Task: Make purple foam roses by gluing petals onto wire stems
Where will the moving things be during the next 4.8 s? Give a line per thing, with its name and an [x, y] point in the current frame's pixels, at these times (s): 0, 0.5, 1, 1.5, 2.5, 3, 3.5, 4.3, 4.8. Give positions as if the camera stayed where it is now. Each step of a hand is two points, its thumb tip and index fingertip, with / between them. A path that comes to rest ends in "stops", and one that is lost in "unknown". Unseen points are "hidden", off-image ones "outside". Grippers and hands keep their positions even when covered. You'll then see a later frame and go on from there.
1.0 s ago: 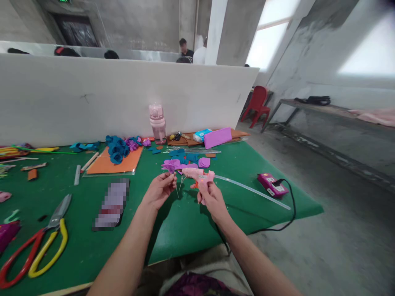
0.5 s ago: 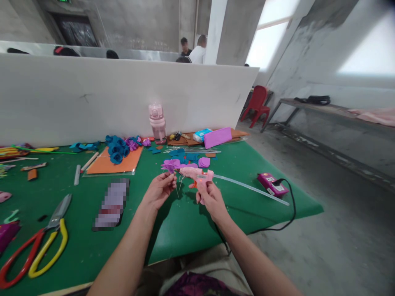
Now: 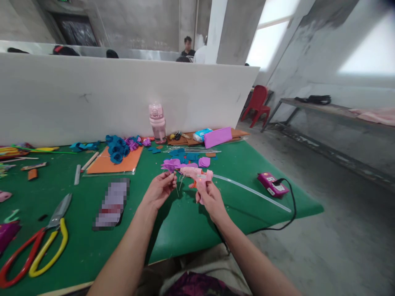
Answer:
pink hot glue gun: [199, 175] [199, 176] [196, 178] [208, 174] [210, 179] [213, 181] stops
purple foam rose on wire stem: [171, 165] [171, 166] [171, 165] [167, 165] [169, 165] [163, 163] [166, 163] stops
left hand: [175, 176]/[174, 175] [175, 176]/[174, 175] [176, 176]/[174, 176] [173, 174]/[172, 173] [174, 174]/[172, 174] [170, 172]/[167, 170] [175, 172]/[172, 169] stops
right hand: [198, 182]/[194, 182] [198, 183]/[194, 181] [195, 187]/[191, 184] [208, 180]/[202, 181] [210, 178]/[215, 180] [171, 171]/[169, 167] [173, 174]/[172, 167] [173, 170]/[173, 168] [173, 172]/[174, 170]

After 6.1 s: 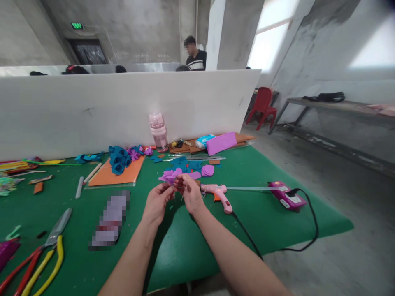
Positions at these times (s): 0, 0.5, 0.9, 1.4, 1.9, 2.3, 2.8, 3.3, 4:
purple foam rose on wire stem: [169, 177] [163, 176] [161, 176] [161, 178] [162, 179] [158, 179] [163, 177] [170, 183] [163, 180]
left hand: [175, 187]/[174, 184] [170, 185]/[170, 183] [170, 184]/[168, 183] [171, 186]/[170, 181] [171, 187]/[170, 183] [169, 184]/[168, 182] [169, 184]/[168, 181] [168, 187]/[168, 184] [168, 186]/[165, 181]
right hand: [183, 177]/[178, 179] [178, 178]/[177, 180] [176, 180]/[170, 179] [173, 184]/[168, 181] [175, 182]/[168, 182] [180, 176]/[183, 180] [176, 180]/[176, 182] [173, 183]/[173, 185] [174, 179]/[170, 186]

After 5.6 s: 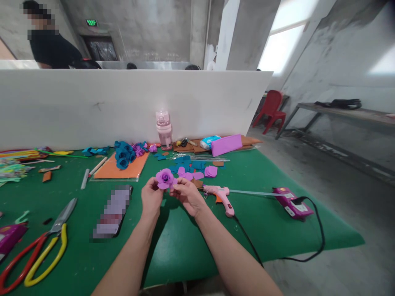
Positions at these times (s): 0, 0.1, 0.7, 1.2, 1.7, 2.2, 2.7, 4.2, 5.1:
purple foam rose on wire stem: [165, 178] [166, 179] [169, 180] [166, 181] [170, 182] stops
right hand: [173, 186]/[175, 185] [172, 187]/[175, 185] [172, 188]/[175, 184] [181, 181]/[177, 184] [178, 184]/[179, 185] [180, 182]/[182, 184] [174, 187]/[175, 185] [186, 175]/[181, 182] [177, 180]/[178, 185]

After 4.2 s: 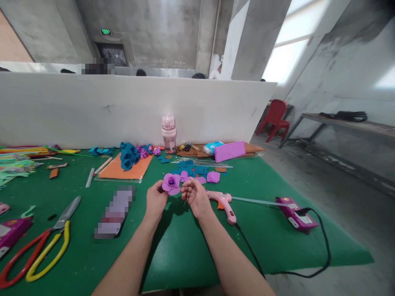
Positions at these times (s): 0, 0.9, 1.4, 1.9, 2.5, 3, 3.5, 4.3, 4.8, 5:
purple foam rose on wire stem: [172, 183] [173, 184] [174, 187] [166, 182] [184, 167] [184, 168] [181, 169] [169, 172] [170, 173] [166, 171]
left hand: [169, 190]/[172, 184] [169, 190]/[171, 188] [174, 189]/[175, 183] [177, 187]/[173, 179] [178, 194]/[177, 193] unknown
right hand: [189, 178]/[184, 185] [181, 183]/[181, 189] [180, 188]/[178, 183] [175, 189]/[175, 189] [184, 181]/[185, 181] [184, 182]/[185, 182] [180, 184]/[181, 183] [171, 186]/[172, 187] stops

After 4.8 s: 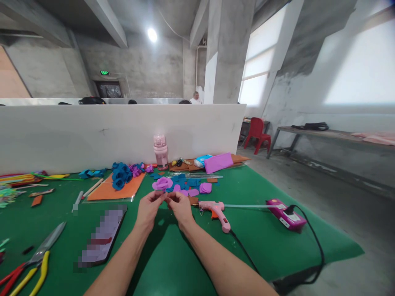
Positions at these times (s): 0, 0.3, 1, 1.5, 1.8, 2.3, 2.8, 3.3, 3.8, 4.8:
purple foam rose on wire stem: [162, 184] [158, 183] [162, 186] [163, 186] [162, 187] [162, 186] [162, 186] [162, 186] [166, 188] [169, 190]
left hand: [167, 193]/[165, 194] [164, 191]/[161, 193] [167, 195]/[165, 199] [168, 195]/[164, 199] [168, 195]/[164, 199] [167, 195]/[163, 199] [167, 195]/[164, 198] [167, 195]/[164, 198] [170, 197]/[165, 200] [173, 200]/[169, 203]
right hand: [165, 196]/[166, 199] [164, 198]/[165, 200] [177, 187]/[174, 190] [181, 183]/[178, 188] [177, 187]/[178, 190] [184, 179]/[188, 194] [167, 196]/[171, 204] [172, 192]/[175, 197] [177, 187]/[180, 192] [175, 191]/[172, 191]

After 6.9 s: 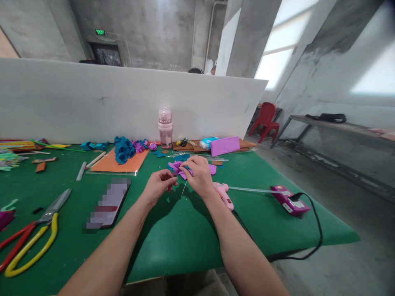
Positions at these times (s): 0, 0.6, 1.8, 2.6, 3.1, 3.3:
left hand: [180, 178]/[174, 180] [176, 176]/[174, 177] [174, 175]/[174, 176] [175, 176]/[174, 179] [169, 172]/[169, 172] [167, 170]/[166, 171]
right hand: [181, 167]/[180, 169] [188, 161]/[186, 163] [180, 169]/[179, 168] [182, 169]/[180, 170] [184, 166]/[184, 171] [181, 164]/[180, 172]

